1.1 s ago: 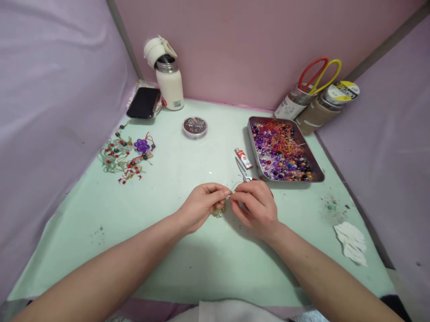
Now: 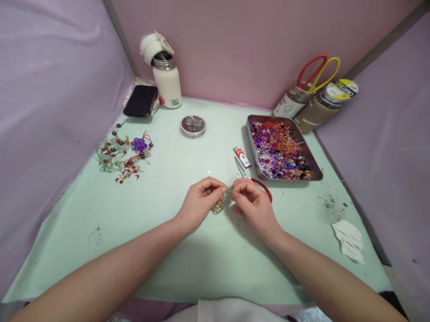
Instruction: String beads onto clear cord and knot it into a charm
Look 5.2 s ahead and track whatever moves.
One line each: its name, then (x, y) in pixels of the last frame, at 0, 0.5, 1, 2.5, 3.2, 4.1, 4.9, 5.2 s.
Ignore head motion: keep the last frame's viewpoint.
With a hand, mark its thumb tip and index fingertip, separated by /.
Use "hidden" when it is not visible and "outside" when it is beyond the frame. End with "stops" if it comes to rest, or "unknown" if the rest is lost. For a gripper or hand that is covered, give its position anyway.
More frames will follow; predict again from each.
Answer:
left hand: (227, 188)/(225, 192) (227, 188)/(225, 191) (229, 190)/(226, 194) (234, 194)/(229, 197) (233, 193)/(228, 197) (231, 190)/(229, 194) (223, 183)/(222, 189) (220, 182)/(217, 187)
right hand: (232, 192)/(234, 198) (231, 189)/(233, 193) (231, 190)/(235, 192) (233, 189)/(234, 187) (233, 189)/(237, 189) stops

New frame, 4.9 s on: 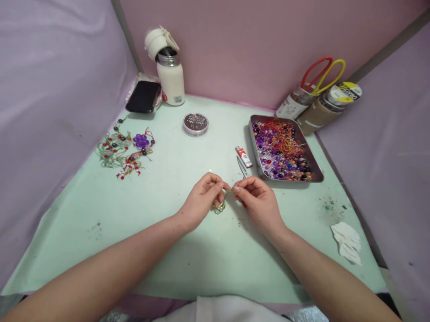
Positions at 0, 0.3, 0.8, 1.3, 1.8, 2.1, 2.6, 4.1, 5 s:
left hand: (226, 181)/(223, 187) (222, 180)/(219, 186) (222, 179)/(219, 184) (231, 193)/(221, 181) (228, 192)/(220, 183) (227, 195)/(221, 184) (225, 199)/(222, 183) (231, 193)/(223, 182) (230, 191)/(223, 181)
right hand: (234, 187)/(239, 188) (235, 186)/(240, 187) (237, 183)/(243, 187) (236, 185)/(241, 188) (236, 186)/(241, 189) (236, 189)/(238, 187) (231, 196)/(229, 197) (235, 191)/(233, 193) (237, 194)/(230, 194)

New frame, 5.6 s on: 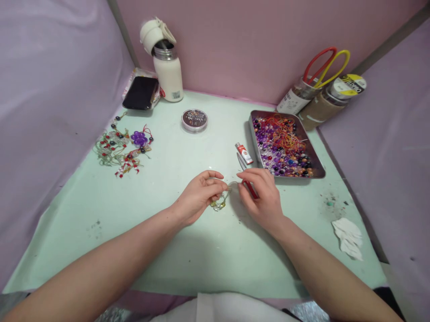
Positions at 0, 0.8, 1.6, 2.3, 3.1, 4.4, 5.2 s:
right hand: (241, 184)/(237, 177) (235, 187)/(232, 186) (228, 194)/(227, 192) (244, 178)/(241, 175) (231, 187)/(234, 187) (229, 177)/(229, 181) (226, 184)/(229, 181)

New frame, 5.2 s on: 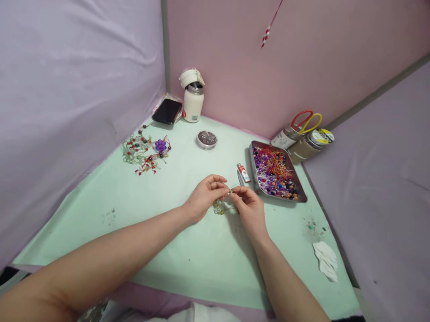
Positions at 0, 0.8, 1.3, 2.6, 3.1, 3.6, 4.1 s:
left hand: (231, 190)/(226, 182) (230, 191)/(226, 183) (231, 192)/(227, 185) (236, 196)/(233, 193) (234, 197)/(233, 194) (233, 196)/(230, 195) (231, 188)/(225, 189)
right hand: (231, 193)/(232, 191) (233, 193)/(234, 194) (232, 195)/(234, 198) (236, 193)/(239, 192) (235, 193)/(238, 192) (236, 193)/(239, 192) (239, 190)/(241, 193)

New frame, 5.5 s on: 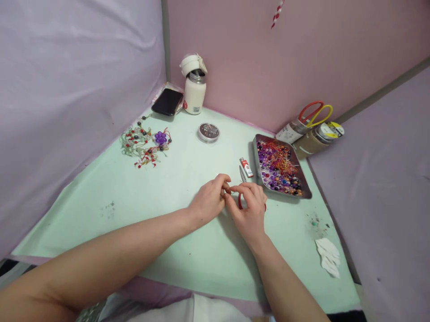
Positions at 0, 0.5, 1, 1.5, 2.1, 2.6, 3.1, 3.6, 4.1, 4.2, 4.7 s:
green beaded cord charm: hidden (221, 203) (222, 204) (221, 202) (220, 202) (220, 203) (222, 204) (222, 206) (215, 194) stops
left hand: (223, 197)/(230, 183) (228, 188)/(223, 176) (233, 190)/(226, 177) (231, 186)/(225, 176) (233, 186)/(226, 177) (234, 186)/(228, 176) (236, 187)/(228, 179) (237, 187)/(232, 183) (224, 172)/(216, 164) (222, 169)/(214, 163) (218, 165)/(211, 160)
right hand: (229, 193)/(230, 191) (235, 190)/(234, 192) (237, 191)/(236, 192) (245, 188)/(242, 185) (238, 189)/(236, 188) (235, 191)/(234, 194) (241, 188)/(239, 192) (243, 185)/(241, 190) (247, 187)/(242, 184) (242, 190)/(239, 186) (220, 168)/(219, 169)

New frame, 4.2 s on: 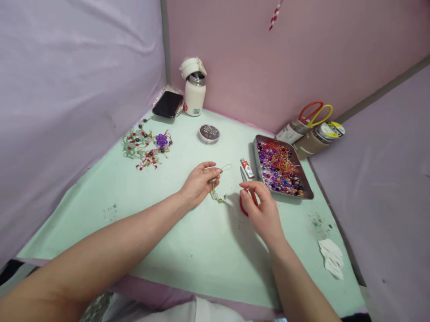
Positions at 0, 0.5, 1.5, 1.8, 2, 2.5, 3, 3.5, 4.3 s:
left hand: (222, 170)/(215, 163) (219, 166)/(212, 160) (220, 168)/(214, 163) (220, 169)/(215, 163) (221, 170)/(216, 163) (224, 171)/(221, 161) (227, 174)/(228, 169) (227, 175)/(226, 172) (225, 173)/(224, 171)
right hand: (243, 190)/(240, 186) (220, 169)/(220, 169) (220, 171)/(223, 170) (221, 170)/(223, 170) (221, 171)/(223, 172) (223, 172)/(224, 173) (224, 175)/(227, 177) (225, 175)/(227, 177) (226, 169)/(228, 172)

